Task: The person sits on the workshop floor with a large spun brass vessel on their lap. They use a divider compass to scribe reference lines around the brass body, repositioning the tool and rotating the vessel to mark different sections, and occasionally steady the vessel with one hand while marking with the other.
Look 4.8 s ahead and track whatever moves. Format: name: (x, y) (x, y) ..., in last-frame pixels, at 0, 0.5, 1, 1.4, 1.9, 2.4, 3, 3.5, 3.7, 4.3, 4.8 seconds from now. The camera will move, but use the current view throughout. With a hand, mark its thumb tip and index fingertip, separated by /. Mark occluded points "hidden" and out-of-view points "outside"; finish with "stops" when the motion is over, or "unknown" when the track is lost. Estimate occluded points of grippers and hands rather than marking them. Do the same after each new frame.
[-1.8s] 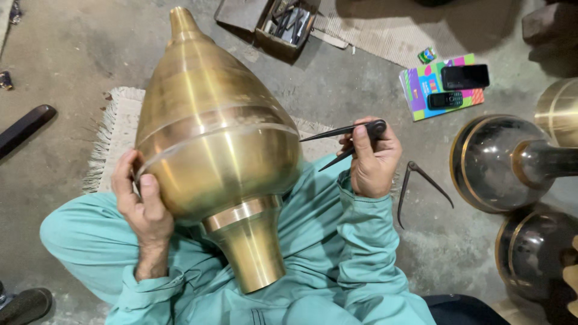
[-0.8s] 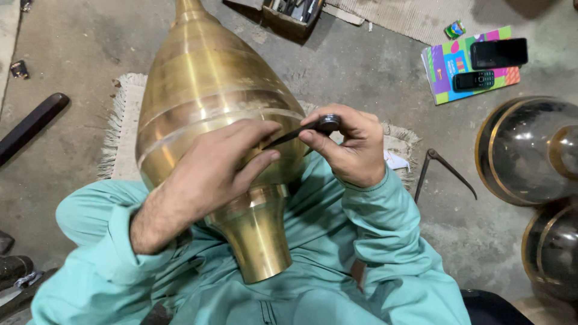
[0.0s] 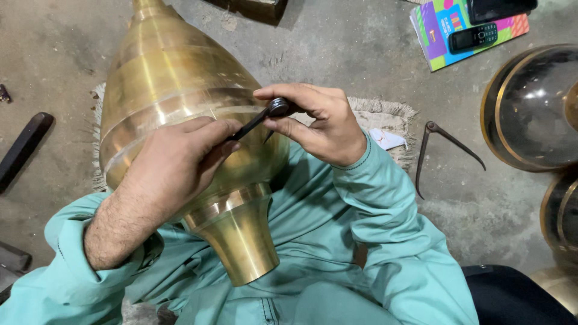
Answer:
large spun brass vessel: (191, 113) (191, 113) (178, 125) (167, 128) (164, 130) (168, 122) (188, 110) stops
black straight-legged divider compass: (260, 120) (263, 121) (263, 192) (257, 194) (256, 197) (261, 155) (264, 119) stops
left hand: (234, 149)/(239, 129) (235, 151)/(241, 129) (221, 186)/(250, 161) (219, 182)/(247, 162) (215, 182)/(246, 164) (219, 164)/(239, 141) (229, 146)/(238, 127) (227, 149)/(238, 126) stops
right hand: (270, 122)/(261, 92) (273, 120)/(262, 91) (268, 206)/(275, 174) (259, 207)/(272, 181) (258, 212)/(271, 186) (278, 156)/(278, 131) (279, 117)/(272, 84) stops

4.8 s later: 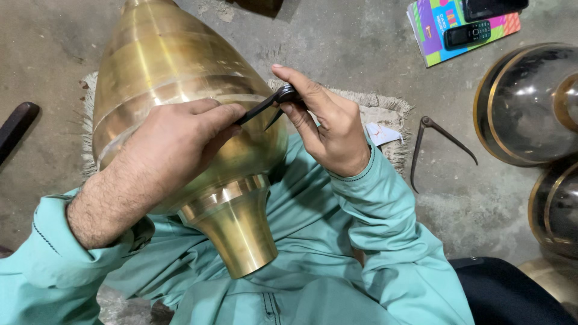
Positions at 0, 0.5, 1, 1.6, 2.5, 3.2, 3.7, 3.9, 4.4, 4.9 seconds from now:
large spun brass vessel: (188, 95) (187, 95) (181, 100) (168, 115) (168, 109) (181, 98) (171, 103) (169, 105) (162, 109) (157, 133)
black straight-legged divider compass: (267, 105) (267, 105) (270, 133) (257, 185) (260, 171) (267, 107) (262, 170) (259, 180) (254, 184) (201, 151)
left hand: (227, 135)/(240, 111) (232, 134)/(240, 112) (231, 151)/(246, 123) (217, 171)/(243, 149) (215, 161)/(240, 139) (229, 135)/(235, 114) (220, 163)/(241, 138) (215, 163)/(242, 146) (211, 162)/(241, 147) (221, 148)/(236, 139)
right hand: (282, 104)/(279, 67) (283, 105)/(278, 66) (285, 149)/(282, 109) (262, 200)/(270, 173) (266, 186)/(269, 154) (283, 104)/(281, 70) (272, 185)/(272, 150) (265, 197)/(269, 169) (258, 200)/(264, 171) (206, 155)/(206, 139)

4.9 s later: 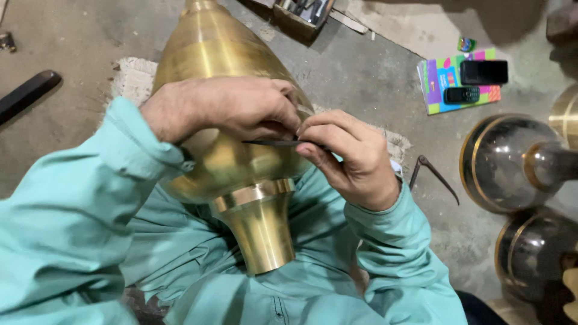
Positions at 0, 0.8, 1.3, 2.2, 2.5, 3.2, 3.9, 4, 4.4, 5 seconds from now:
large spun brass vessel: (233, 122) (216, 122) (216, 124) (219, 127) (197, 118) (217, 126) (225, 121) (226, 120) (214, 116) (224, 121)
black straight-legged divider compass: (294, 143) (252, 139) (251, 137) (253, 152) (303, 134) (311, 78) (319, 106) (337, 104) (411, 121) (288, 136)
left hand: (286, 146)/(299, 140) (278, 141)/(293, 136) (278, 142)/(294, 135) (280, 144)/(297, 139) (189, 68)/(196, 46) (144, 69)/(177, 80) (146, 44)/(189, 61) (150, 46)/(170, 51) (169, 112)/(162, 92) (263, 161)/(277, 131)
right hand: (295, 147)/(302, 133) (264, 146)/(258, 133) (266, 141)/(258, 129) (268, 159)/(263, 148) (315, 134)/(322, 132) (314, 65)/(304, 66) (324, 95)/(315, 95) (344, 102)/(333, 101) (401, 137)/(404, 117) (297, 141)/(295, 119)

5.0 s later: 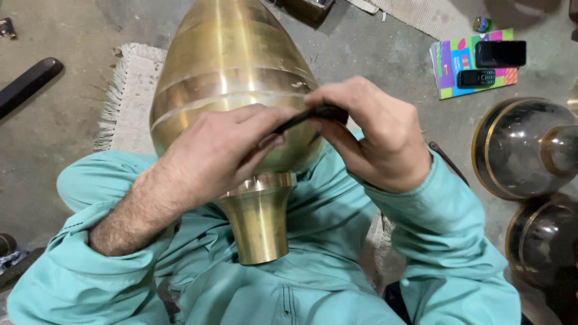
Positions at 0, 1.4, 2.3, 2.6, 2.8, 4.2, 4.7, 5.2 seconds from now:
large spun brass vessel: (238, 101) (243, 99) (220, 107) (224, 104) (239, 95) (246, 95) (226, 103) (221, 110)
black straight-legged divider compass: (307, 116) (301, 163) (283, 187) (295, 161) (302, 111) (303, 151) (284, 185) (236, 159)
left hand: (279, 144)/(294, 112) (257, 155)/(288, 133) (250, 166)/(277, 152) (251, 154)/(277, 135) (261, 132)/(272, 111) (249, 154)/(278, 130) (250, 164)/(273, 147) (239, 141)/(265, 134)
right hand: (315, 122)/(315, 97) (303, 181)/(315, 144) (280, 204)/(295, 180) (296, 172)/(310, 148) (318, 108)/(322, 79) (312, 170)/(318, 135) (288, 205)/(299, 181) (253, 165)/(245, 149)

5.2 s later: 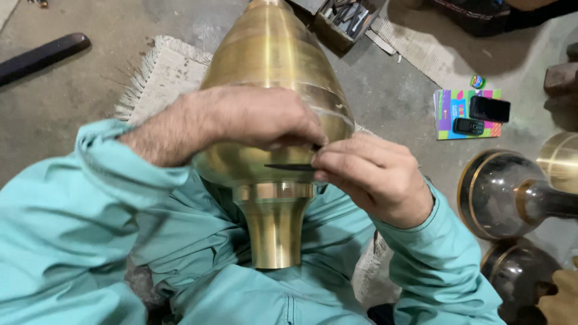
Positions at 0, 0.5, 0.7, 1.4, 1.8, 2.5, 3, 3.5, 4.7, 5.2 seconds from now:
large spun brass vessel: (274, 117) (259, 126) (260, 125) (259, 123) (262, 124) (255, 117) (271, 119) (273, 121) (329, 174) (329, 174)
black straight-legged divider compass: (305, 165) (268, 145) (264, 146) (255, 146) (255, 147) (323, 137) (377, 74) (380, 83) hidden hidden
left hand: (285, 149)/(309, 146) (296, 151)/(305, 142) (297, 151)/(302, 143) (294, 153)/(309, 147) (298, 153)/(311, 147) (227, 60)/(235, 43) (197, 64)/(212, 74) (202, 62)/(231, 77) unknown
right hand: (317, 173)/(319, 158) (282, 151)/(275, 139) (277, 157)/(270, 142) (267, 159)/(264, 145) (269, 162)/(264, 148) (334, 142)/(334, 129) (384, 86)/(375, 81) (388, 92)/(377, 86) unknown

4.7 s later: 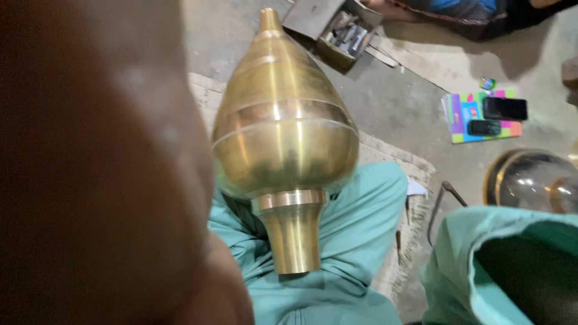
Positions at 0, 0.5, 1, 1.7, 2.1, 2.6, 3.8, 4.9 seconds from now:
large spun brass vessel: (285, 135) (285, 135) (285, 135) (282, 132) (279, 125) (275, 135) (305, 122) (336, 120)
black straight-legged divider compass: hidden hidden hidden (383, 139) (352, 140) (358, 118) (362, 151) (364, 143)
left hand: (118, 169)/(71, 39) (92, 182)/(12, 68) (119, 164)/(82, 104) (251, 147)/(251, 127) (237, 143)/(235, 126) (226, 93)/(246, 102) (311, 154)/(316, 135) (329, 158)/(341, 142)

